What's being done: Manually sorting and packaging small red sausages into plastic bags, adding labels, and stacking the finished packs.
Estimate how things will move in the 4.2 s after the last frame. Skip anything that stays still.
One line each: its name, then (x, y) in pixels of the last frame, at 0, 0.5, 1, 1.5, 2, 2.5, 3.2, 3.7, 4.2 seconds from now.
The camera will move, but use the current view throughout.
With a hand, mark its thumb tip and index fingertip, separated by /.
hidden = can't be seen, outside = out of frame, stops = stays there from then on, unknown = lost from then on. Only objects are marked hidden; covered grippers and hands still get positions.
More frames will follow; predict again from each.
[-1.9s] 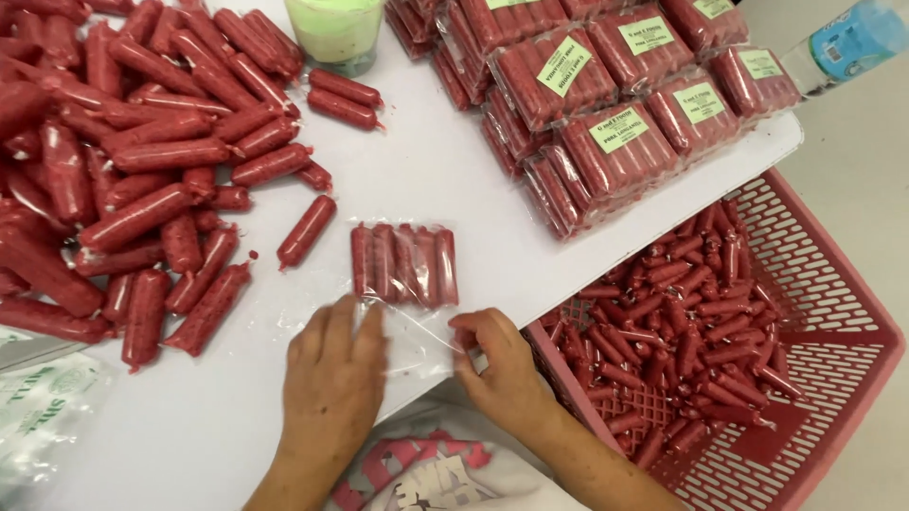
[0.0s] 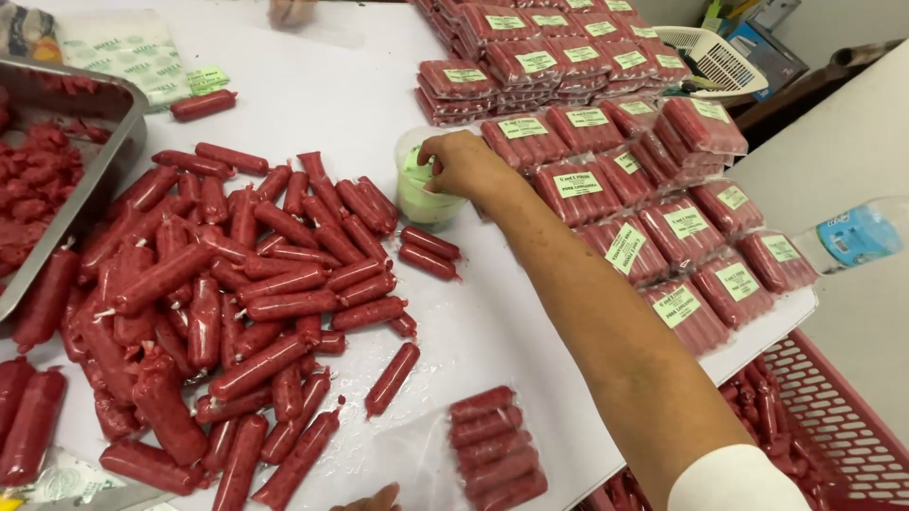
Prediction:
clear bag of red sausages: (476, 451) (476, 451) (476, 451) (443, 439) (434, 454) (454, 442) (447, 446) (424, 473) (498, 490)
green paper label: (419, 165) (440, 166) (433, 497) (411, 509) (439, 504) (535, 454) (519, 470) hidden hidden
left hand: (387, 500)/(381, 474) (394, 504)/(390, 481) (410, 490)/(399, 466) outside (404, 509)/outside (477, 462)/(472, 452) outside (382, 455)/(337, 419) unknown
right hand: (431, 193)/(424, 168) (467, 165)/(452, 151) (437, 459)/(431, 382) outside/(501, 412) outside/(503, 407) outside/(494, 428) (439, 419)/(419, 399) (567, 496)/(578, 496) (563, 478)/(562, 386)

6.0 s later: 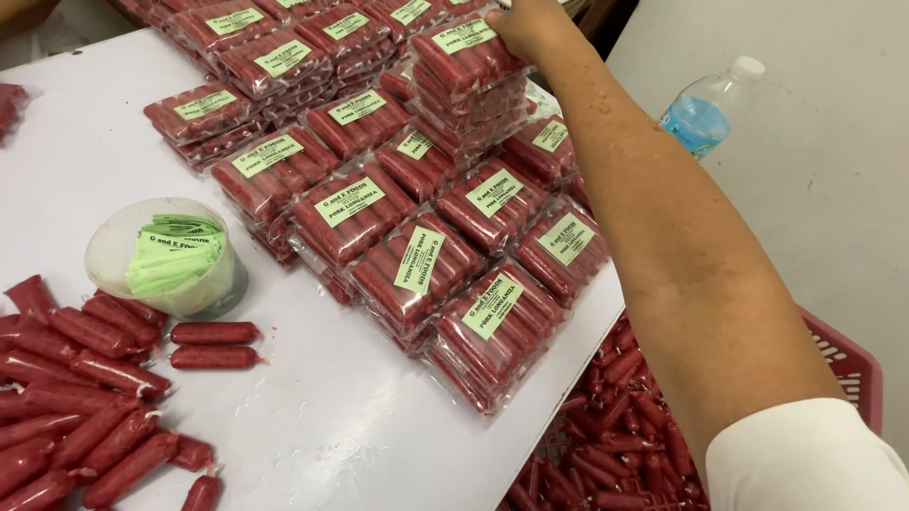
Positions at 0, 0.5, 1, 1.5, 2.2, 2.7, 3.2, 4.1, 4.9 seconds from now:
clear bag of red sausages: (466, 54) (461, 52) (524, 48) (524, 48) (524, 48) hidden hidden hidden hidden
green paper label: (464, 37) (458, 37) (517, 38) hidden hidden hidden hidden hidden hidden
clear plastic bag: hidden hidden hidden hidden outside outside (374, 509) outside outside
small red sausage: (200, 495) (200, 495) (200, 495) (200, 495) (200, 495) (208, 495) outside stops
small red sausage: (214, 356) (214, 356) (214, 356) (214, 356) (214, 356) (214, 356) (208, 373) outside outside
small red sausage: (214, 334) (214, 334) (214, 334) (214, 334) (214, 334) (214, 334) (214, 334) outside outside
right hand: (489, 14)/outside (483, 22)/(491, 22) (549, 310)/(528, 276) outside outside outside/(348, 493) outside outside outside

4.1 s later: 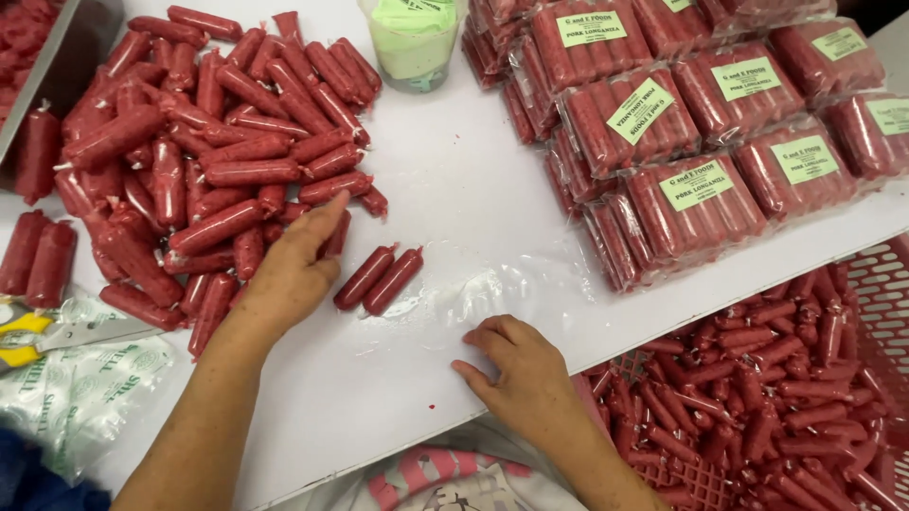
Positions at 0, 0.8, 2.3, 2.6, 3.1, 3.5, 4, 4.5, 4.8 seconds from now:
clear plastic bag: (490, 298) (503, 310) (486, 296) (484, 300) (469, 309) (450, 319) (444, 312) (436, 309) (431, 310)
small red sausage: (393, 281) (393, 281) (430, 457) (435, 417) (452, 382) (467, 351) (481, 325) (474, 341) (474, 341)
small red sausage: (365, 277) (365, 277) (430, 411) (422, 385) hidden hidden hidden hidden hidden
small red sausage: (335, 234) (358, 278) hidden hidden hidden hidden hidden hidden hidden
left hand: (340, 256)/(344, 193) (309, 203)/(323, 185) (432, 448)/(456, 382) (444, 405)/(437, 349) (451, 390)/(460, 343) (430, 413)/(443, 315) (461, 360)/(453, 326) (449, 357)/(446, 306) (314, 341)/(351, 323)
right hand: (467, 360)/(468, 341) (486, 372)/(459, 348) (468, 403)/(439, 339) (485, 398)/(442, 334) (463, 396)/(443, 333) (443, 432)/(399, 364) (494, 294)/(488, 274) (475, 302)/(470, 277) (475, 300)/(465, 276)

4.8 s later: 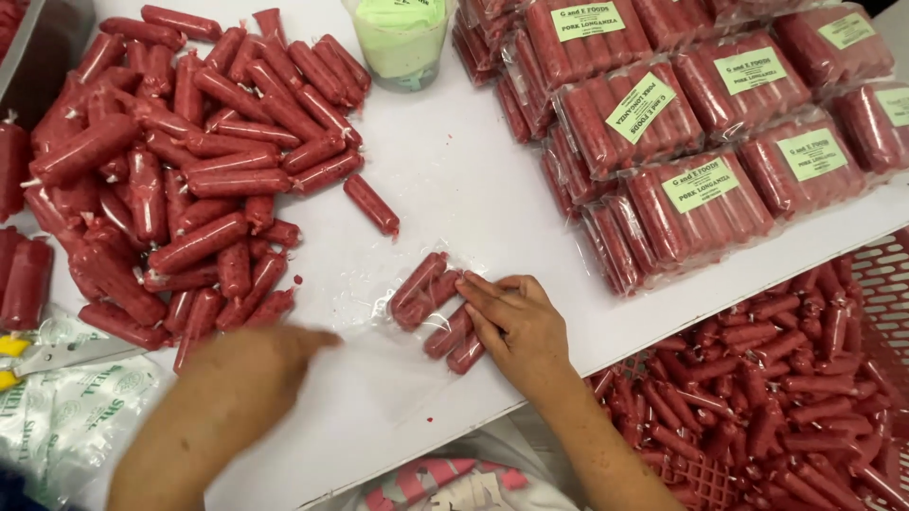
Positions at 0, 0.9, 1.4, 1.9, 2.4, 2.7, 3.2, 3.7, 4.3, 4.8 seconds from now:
clear plastic bag: (423, 319) (425, 330) (442, 309) (452, 287) (456, 279) (449, 290) (468, 286) (433, 315) (438, 338) (438, 338)
small red sausage: (371, 204) (338, 427) (447, 310) hidden hidden hidden hidden hidden hidden hidden
left hand: (303, 355)/(342, 333) (339, 449)/(330, 415) (393, 360)/(393, 348) (411, 337)/(376, 322) (398, 362)/(394, 370) (425, 354)/(421, 317) (476, 323)/(455, 300) (385, 347)/(379, 343) (281, 348)/(292, 319) (317, 343)/(329, 325)
right hand: (469, 308)/(457, 283) (478, 309)/(465, 274) (510, 263)/(505, 211) (473, 391)/(496, 276) (437, 298)/(409, 287) (485, 364)/(473, 334) (465, 378)/(465, 370) (439, 287)/(417, 252) (405, 12)/outside (410, 21)/(404, 19)

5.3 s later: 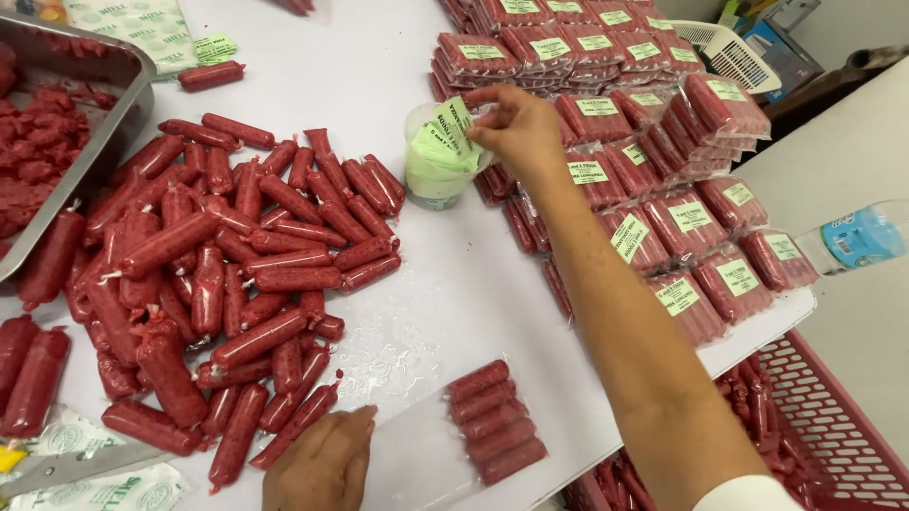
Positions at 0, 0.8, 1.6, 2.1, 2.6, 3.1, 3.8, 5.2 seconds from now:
clear plastic bag: (473, 429) (459, 430) (478, 419) (456, 436) (472, 447) (413, 416) (415, 415) hidden
green paper label: (453, 125) (361, 488) (500, 419) (498, 431) hidden hidden hidden hidden
left hand: (367, 427)/(369, 406) (354, 492)/(353, 498) (481, 428)/(483, 435) outside (259, 424)/(291, 384) (473, 497)/(468, 471) (378, 434)/(388, 403) (459, 427)/(477, 409)
right hand: (469, 138)/(467, 107) (493, 500)/(479, 372) (512, 496)/(482, 398) (414, 410)/(397, 400) (565, 404)/(536, 404) (538, 398)/(539, 373) (507, 457)/(533, 351) (604, 449)/(571, 433)

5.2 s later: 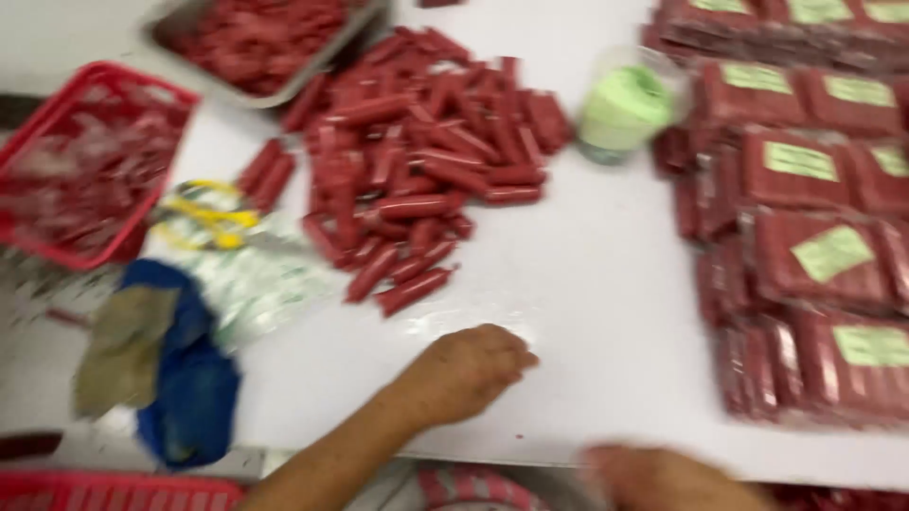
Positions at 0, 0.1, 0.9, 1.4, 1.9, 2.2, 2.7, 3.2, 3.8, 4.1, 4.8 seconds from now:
clear plastic bag: hidden hidden (264, 475) (571, 355) (585, 337) (574, 336) (592, 339) (586, 341) (598, 340) (600, 340) (587, 342)
small red sausage: (415, 207) (415, 207) (415, 207) (415, 207) (361, 244) (428, 332) (466, 383) stops
small red sausage: (413, 290) (413, 290) (413, 290) (413, 290) (413, 290) (415, 313) (417, 347) (459, 358) (455, 351) (502, 417) (474, 402)
left hand: (507, 364)/(529, 352) (448, 384)/(466, 372) outside/(271, 440) (532, 373)/(508, 390) (357, 262)/(361, 237) (427, 343)/(428, 325) (409, 359)/(408, 323) (466, 396)/(454, 349) (449, 365)/(456, 335) (479, 431)/(512, 392) (378, 305)/(391, 272)
right hand: (663, 442)/(629, 417) outside/(494, 481) outside (591, 321)/(633, 261) (531, 388)/(544, 353) (523, 412)/(536, 379) (550, 376)/(548, 371) (556, 393)/(538, 388) (565, 395)/(544, 385) (569, 402)/(546, 381) (566, 405)/(539, 383)

